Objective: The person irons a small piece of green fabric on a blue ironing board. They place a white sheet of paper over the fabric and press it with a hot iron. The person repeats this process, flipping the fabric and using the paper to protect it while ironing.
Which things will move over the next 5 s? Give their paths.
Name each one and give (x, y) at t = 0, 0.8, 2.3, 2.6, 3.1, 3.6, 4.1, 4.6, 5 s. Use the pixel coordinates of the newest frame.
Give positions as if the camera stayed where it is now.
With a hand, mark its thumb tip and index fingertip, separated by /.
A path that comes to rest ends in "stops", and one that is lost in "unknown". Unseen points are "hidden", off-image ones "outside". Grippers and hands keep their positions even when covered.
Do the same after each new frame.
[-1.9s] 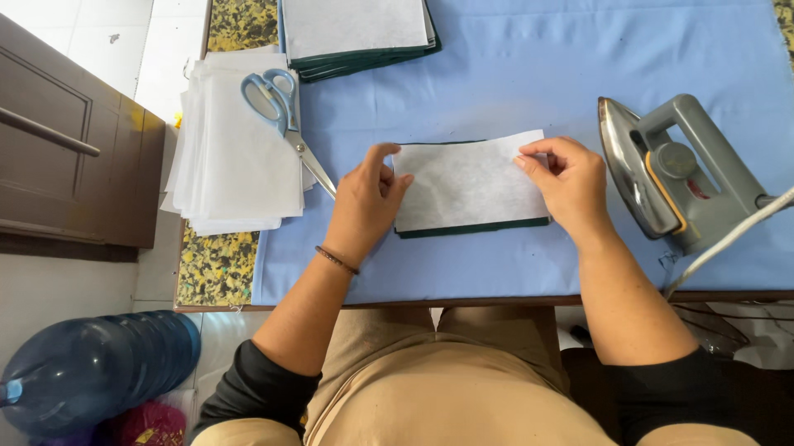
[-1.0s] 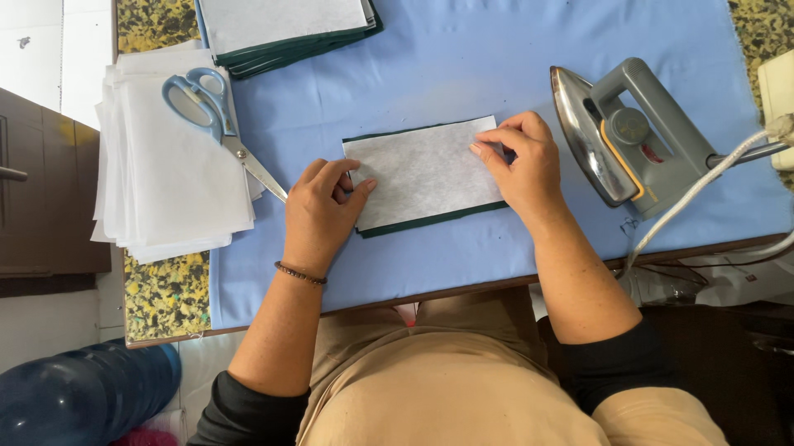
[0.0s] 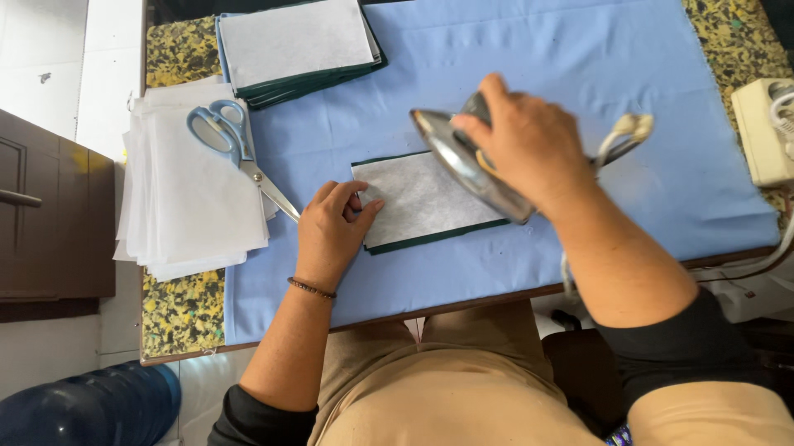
grey electric iron: (490, 161) (489, 159) (432, 189) (401, 196) (391, 219) (391, 230) (404, 201) (401, 194) (399, 191)
left hand: (376, 205)/(367, 192) (376, 205)/(368, 192) (371, 201)/(356, 179) (307, 187)/(286, 167) (253, 207)/(219, 187) (246, 208)/(212, 191) (234, 211)/(203, 194) (372, 272)/(373, 255) (373, 267)/(372, 249)
right hand: (459, 116)/(485, 104) (446, 130)/(487, 107) (395, 168)/(422, 147) (360, 178)/(383, 162) (349, 226)/(369, 207) (355, 245)/(370, 224) (369, 204)/(386, 169) (362, 196)/(384, 170) (361, 191)/(382, 169)

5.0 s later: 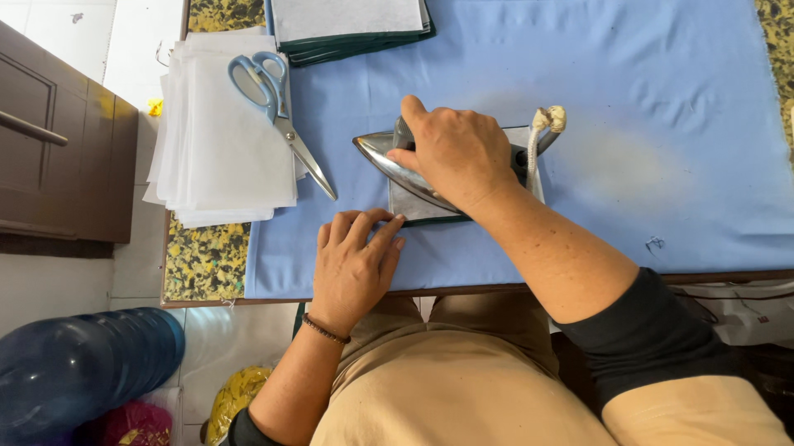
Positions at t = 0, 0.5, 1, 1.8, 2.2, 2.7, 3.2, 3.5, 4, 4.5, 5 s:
grey electric iron: (437, 161) (494, 151) (534, 140) (446, 193) (443, 181) (439, 159) (459, 145) (507, 138) (530, 181) (474, 196) (443, 196)
left hand: (399, 237)/(400, 218) (401, 237)/(400, 218) (401, 238)/(402, 219) (348, 248)/(326, 240) (364, 245)/(355, 234) (405, 244)/(400, 220) (406, 242)/(402, 219) (407, 243)/(404, 220) (405, 243)/(401, 225) (362, 248)/(343, 245) (368, 251)/(360, 255)
right hand: (396, 157)/(421, 137) (446, 129)/(493, 97) (489, 111)/(542, 92) (407, 212)/(437, 182) (400, 194)/(425, 163) (393, 162)/(422, 131) (406, 134)/(444, 103) (463, 112)/(517, 93) (493, 197)/(533, 166) (437, 217)/(463, 187) (400, 217)/(418, 183)

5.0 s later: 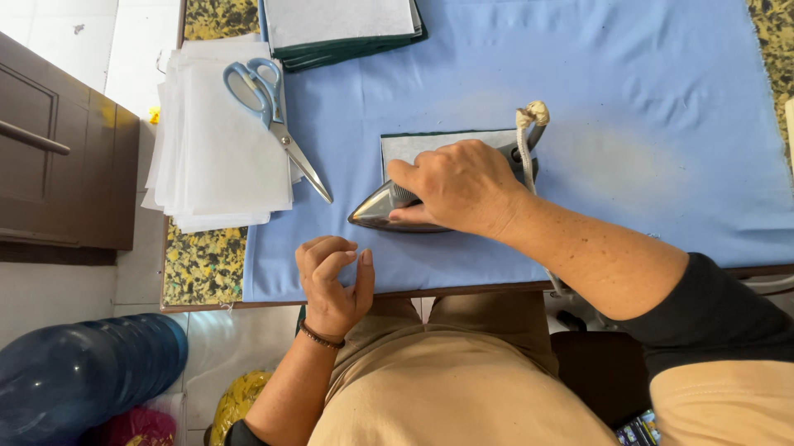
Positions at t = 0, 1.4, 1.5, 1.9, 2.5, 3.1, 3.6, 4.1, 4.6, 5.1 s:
grey electric iron: (439, 195) (466, 147) (471, 146) (485, 144) (530, 137) (524, 169) (469, 187) (465, 189) (468, 191) (478, 199)
left hand: (365, 250)/(357, 255) (399, 219)/(398, 206) (402, 218)/(399, 204) (410, 188)/(401, 150) (407, 189)/(398, 150) (392, 182)/(391, 166) (336, 169)/(327, 157) (341, 166)/(337, 153) (377, 170)/(376, 156) (378, 177)/(373, 148)
right hand: (397, 216)/(414, 182) (416, 127)/(459, 95) (422, 123)/(471, 95) (433, 125)/(482, 95) (483, 111)/(546, 96) (485, 170)/(532, 144) (427, 207)/(469, 179) (415, 194)/(465, 183) (414, 190)/(466, 179) (426, 212)/(470, 195)

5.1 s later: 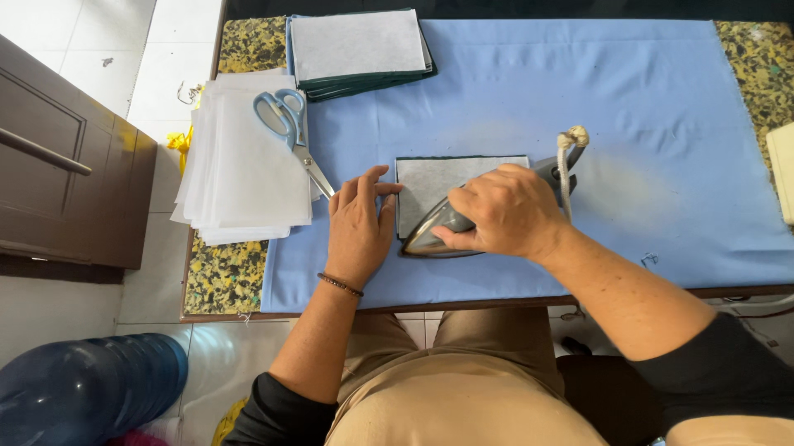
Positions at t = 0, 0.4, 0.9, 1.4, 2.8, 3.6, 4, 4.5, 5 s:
grey electric iron: (484, 218) (494, 185) (469, 175) (470, 174) (537, 158) (524, 207) (477, 216) (507, 196) (552, 176)
left hand: (391, 197)/(387, 172) (406, 218)/(385, 166) (409, 220)/(388, 165) (410, 217)/(391, 166) (405, 205)/(406, 192) (401, 196)/(406, 187) (404, 197)/(407, 195) (403, 197)/(408, 196) (413, 210)/(407, 195)
right hand: (436, 230)/(476, 215) (447, 162)/(495, 158) (419, 161)/(456, 148) (430, 168)/(463, 146) (498, 123)/(545, 121) (480, 220)/(516, 199) (435, 229)/(469, 209) (463, 185)/(499, 171) (511, 143)/(559, 140)

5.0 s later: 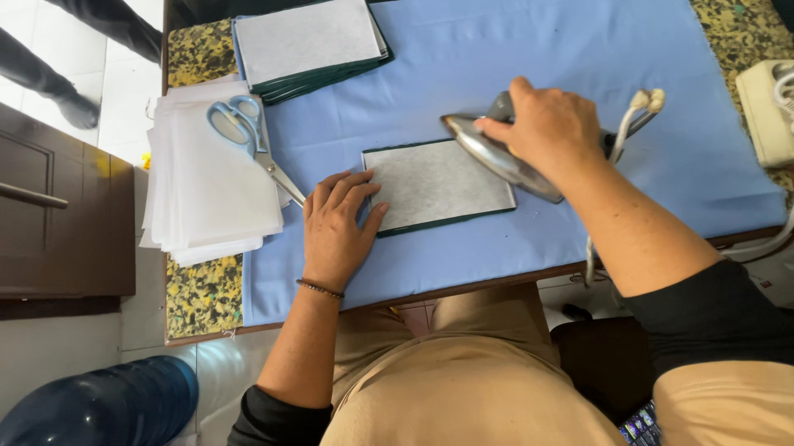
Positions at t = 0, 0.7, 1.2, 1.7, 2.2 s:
grey electric iron: (521, 151) (652, 115) stops
left hand: (383, 204)/(376, 189) (367, 197)/(362, 175) (390, 172)/(367, 160) (387, 162)/(366, 132) (386, 165)/(370, 137)
right hand: (475, 122)/(523, 113) (626, 85)/(683, 50) (642, 96)/(690, 99) (645, 97)/(685, 77) (644, 99)/(682, 70)

